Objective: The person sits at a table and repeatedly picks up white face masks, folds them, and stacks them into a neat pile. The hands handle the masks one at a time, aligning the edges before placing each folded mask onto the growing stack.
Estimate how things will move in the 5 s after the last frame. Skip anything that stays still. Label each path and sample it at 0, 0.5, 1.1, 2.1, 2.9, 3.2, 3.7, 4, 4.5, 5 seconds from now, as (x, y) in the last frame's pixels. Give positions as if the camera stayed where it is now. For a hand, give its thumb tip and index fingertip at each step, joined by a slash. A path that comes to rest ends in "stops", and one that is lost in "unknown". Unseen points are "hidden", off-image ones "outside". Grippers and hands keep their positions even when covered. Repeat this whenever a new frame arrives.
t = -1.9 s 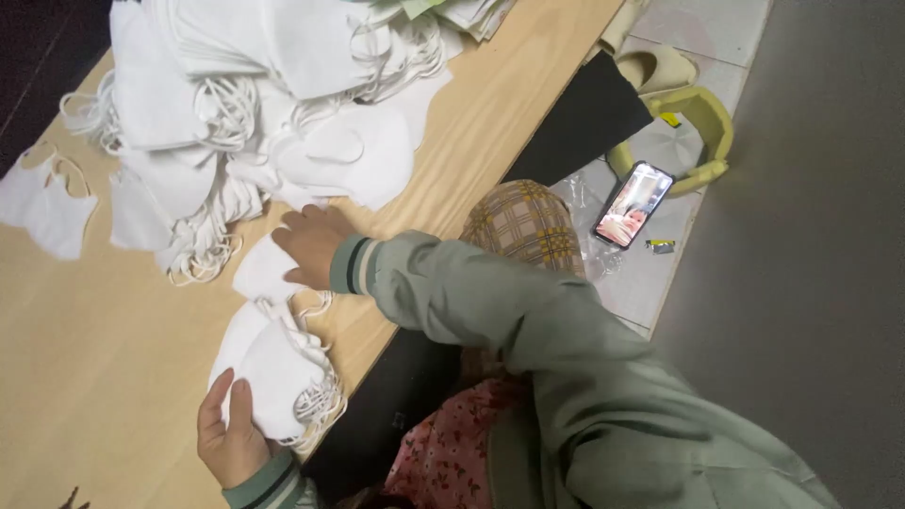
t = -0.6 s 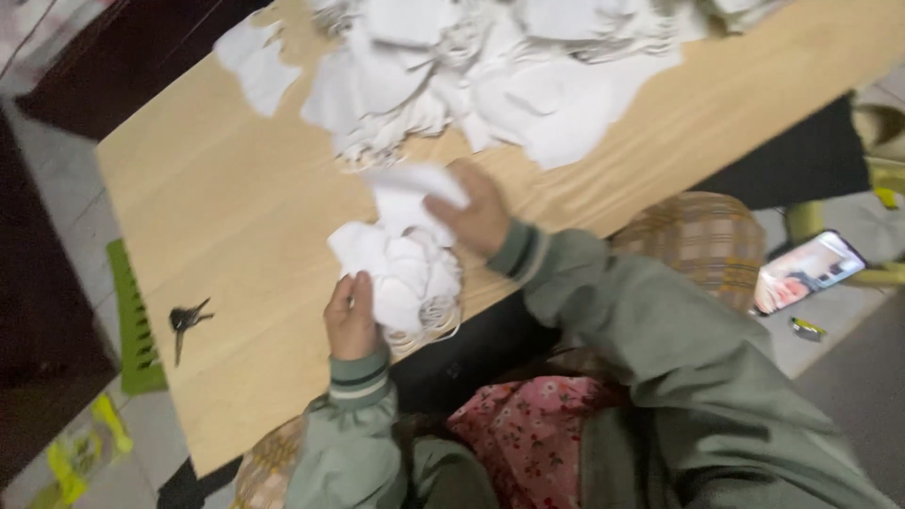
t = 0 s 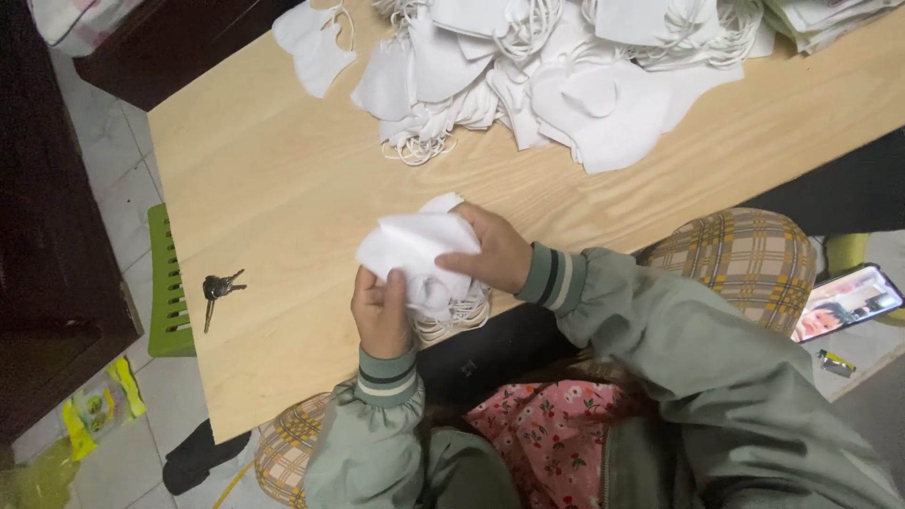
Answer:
stack of white face masks: (436, 290) (428, 273) (442, 248) (493, 171) stops
small bunch of white face masks: hidden hidden outside outside (407, 216) (487, 166) (491, 164) (478, 169) hidden hidden
white face mask: hidden hidden hidden hidden hidden hidden hidden hidden (458, 219) (405, 236)
left hand: (397, 269)/(390, 248) (385, 274)/(361, 252) (415, 260)/(388, 238) (417, 251)/(406, 237) (401, 231)/(392, 200) (489, 165)/(470, 145) (465, 166)/(442, 141) (475, 190)/(451, 163) (432, 223)/(401, 198) (375, 244)/(346, 222)
right hand: (432, 259)/(439, 229) (449, 224)/(463, 190) (455, 235)/(470, 163) outside (424, 293)/(414, 254) (513, 155)/(526, 101) (519, 150)/(520, 129) (517, 167)/(514, 150) (499, 198)/(491, 193) (513, 177)/(527, 129)

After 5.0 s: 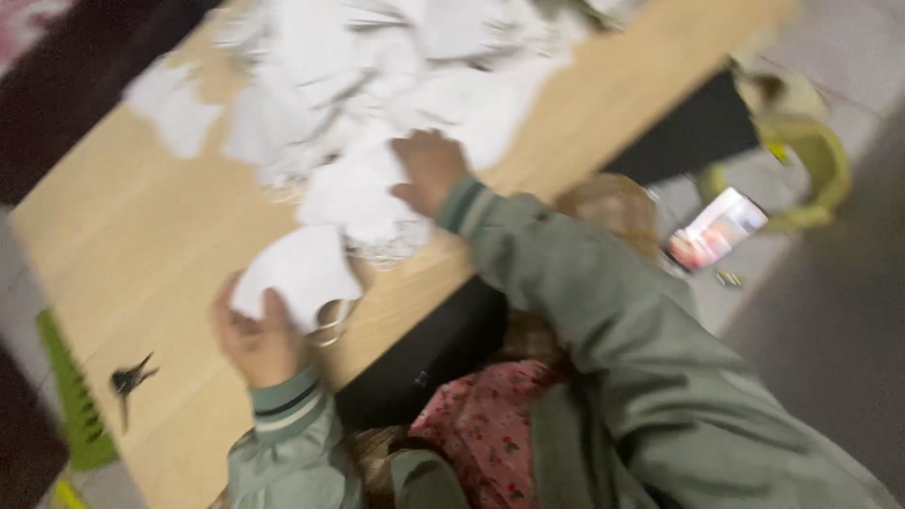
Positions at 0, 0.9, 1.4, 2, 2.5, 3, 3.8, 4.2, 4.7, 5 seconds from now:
white face mask: (297, 276) (308, 279) (328, 280) (281, 280) (299, 280) hidden hidden hidden hidden hidden
white face mask: hidden hidden hidden (351, 182) (324, 167) (309, 281) (292, 275) hidden hidden hidden
white face mask: hidden hidden hidden hidden hidden hidden (343, 192) (315, 278) (304, 280) (304, 278)
left hand: (268, 292)/(229, 278) (277, 284)/(250, 275) (287, 292)/(284, 277) (237, 288)/(225, 273) (253, 287)/(244, 276) (279, 285)/(275, 276) (252, 288)/(254, 275) (277, 284)/(274, 273) (267, 290)/(256, 273) (268, 289)/(265, 277)
right hand: (392, 190)/(393, 142) (323, 201)/(324, 177) (363, 189)/(368, 155) (362, 195)/(352, 160) (325, 166)/(320, 148) (302, 242)/(285, 199) (340, 158)/(340, 140) (310, 253)/(314, 235) (364, 171)/(357, 134) (363, 174)/(361, 128)

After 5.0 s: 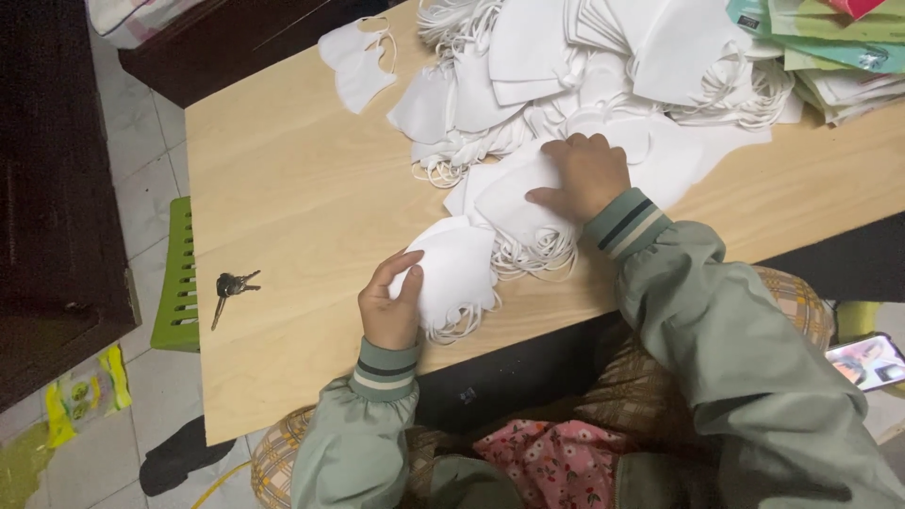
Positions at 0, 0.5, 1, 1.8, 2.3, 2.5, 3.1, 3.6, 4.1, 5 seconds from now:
white face mask: hidden (515, 201) (462, 261) (444, 268) (424, 261) hidden hidden hidden hidden hidden
white face mask: hidden hidden hidden (516, 194) (501, 208) (470, 242) (446, 264) (445, 263) (457, 272) (432, 267)
left hand: (416, 266)/(417, 255) (413, 265)/(414, 253) (409, 259)/(421, 249) (426, 268)/(420, 255) (412, 262)/(399, 250) (411, 263)/(385, 236) (408, 259)/(416, 240) (397, 257)/(415, 242) (428, 268)/(383, 231) (407, 267)/(408, 252)
right hand: (534, 194)/(547, 153) (548, 176)/(543, 171) (495, 209)/(492, 201) (525, 200)/(538, 185) (507, 202)/(522, 175) (492, 224)/(499, 193) (467, 247)/(462, 217) (475, 231)/(470, 225) (470, 237)/(469, 228) (538, 173)/(548, 152)

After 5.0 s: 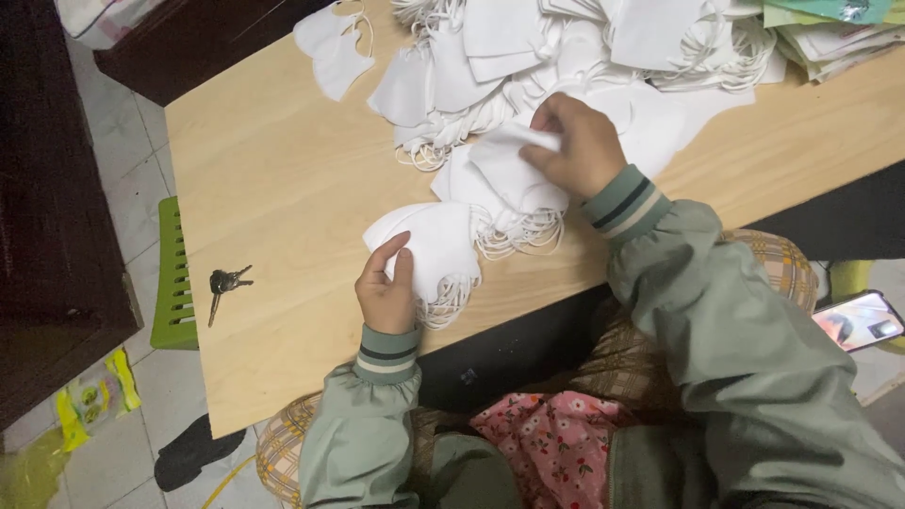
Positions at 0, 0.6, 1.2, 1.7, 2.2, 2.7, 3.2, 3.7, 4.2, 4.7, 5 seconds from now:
white face mask: (512, 167) (435, 249) (447, 252) (440, 251) hidden hidden hidden hidden hidden hidden hidden
white face mask: hidden hidden (505, 170) (536, 127) (448, 257) (443, 245) (417, 245) hidden hidden hidden hidden
white face mask: hidden hidden hidden hidden hidden hidden (490, 177) (444, 252) (423, 247) (425, 249) hidden
white face mask: hidden hidden hidden hidden hidden hidden hidden hidden hidden (483, 168) (441, 237)
left hand: (402, 251)/(402, 236) (405, 254)/(394, 241) (423, 263)/(429, 246) (410, 250)/(417, 244) (409, 246)/(416, 238) (429, 249)/(430, 242) (395, 250)/(345, 220) (401, 243)/(412, 231) (401, 249)/(368, 218) (400, 252)/(404, 240) (389, 243)/(409, 237)
right hand: (528, 148)/(536, 126) (480, 194)/(485, 157) (543, 161)/(528, 154) (559, 102)/(558, 84) (457, 210)/(458, 194) (474, 198)/(472, 192) (517, 177)/(521, 152) (455, 226)/(452, 212) (502, 172)/(515, 122) (506, 163)/(506, 155) (469, 218)/(466, 210)

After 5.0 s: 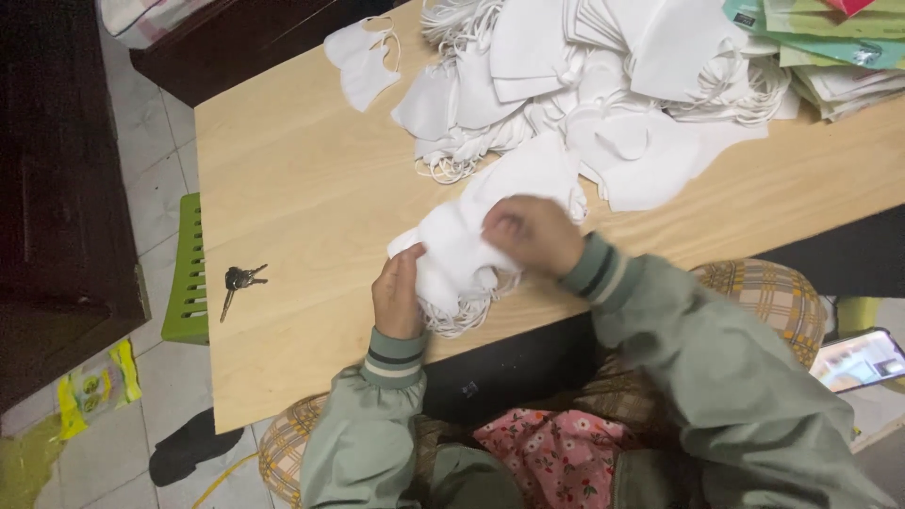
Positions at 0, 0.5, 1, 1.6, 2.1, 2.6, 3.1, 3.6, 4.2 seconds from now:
white face mask: hidden (511, 191) (499, 187) (443, 259) (438, 259) (440, 257) (433, 258) hidden hidden
white face mask: hidden hidden hidden hidden hidden (508, 191) (496, 195) (447, 259) (446, 258)
left hand: (408, 251)/(427, 246) (414, 260)/(383, 225) (417, 256)/(423, 246) (396, 249)/(425, 245) (421, 258)/(421, 250) (408, 254)/(405, 241) (408, 260)/(345, 230) (411, 261)/(393, 238) (414, 261)/(418, 247)
right hand: (487, 231)/(484, 224) (534, 213)/(531, 195) (502, 206)/(494, 202) (471, 253)/(459, 253) (464, 255)/(454, 239) (526, 219)/(521, 201) (500, 216)/(493, 203) (486, 240)/(479, 225) (522, 206)/(515, 195)

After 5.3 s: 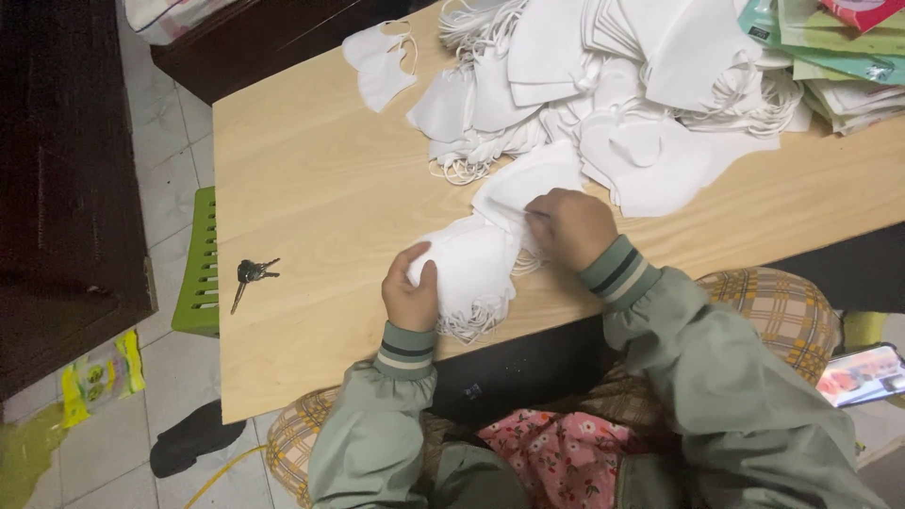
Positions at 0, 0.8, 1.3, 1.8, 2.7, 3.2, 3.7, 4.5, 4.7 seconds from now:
stack of white face masks: (523, 192) (523, 192) (523, 192) (523, 192) (523, 192) (523, 192) (510, 200) (586, 155) (575, 155)
white face mask: (523, 192) (467, 263) hidden hidden hidden hidden hidden hidden hidden
white face mask: hidden (527, 193) (474, 248) (462, 268) hidden hidden hidden hidden hidden
white face mask: hidden hidden hidden (495, 235) (519, 187) (468, 265) stops
left hand: (426, 262)/(424, 244) (433, 259)/(426, 265) (435, 250)/(438, 255) (424, 259)/(426, 260) (409, 255)/(402, 249) (442, 267)/(443, 247) (443, 272)/(452, 262) stops
right hand: (532, 216)/(527, 211) (544, 229)/(537, 216) (482, 267)/(480, 259) (524, 237)/(516, 208) (583, 158)/(579, 150) (517, 209)/(514, 197) (524, 214)/(544, 170) (623, 132)/(640, 101) (603, 149)/(611, 100)

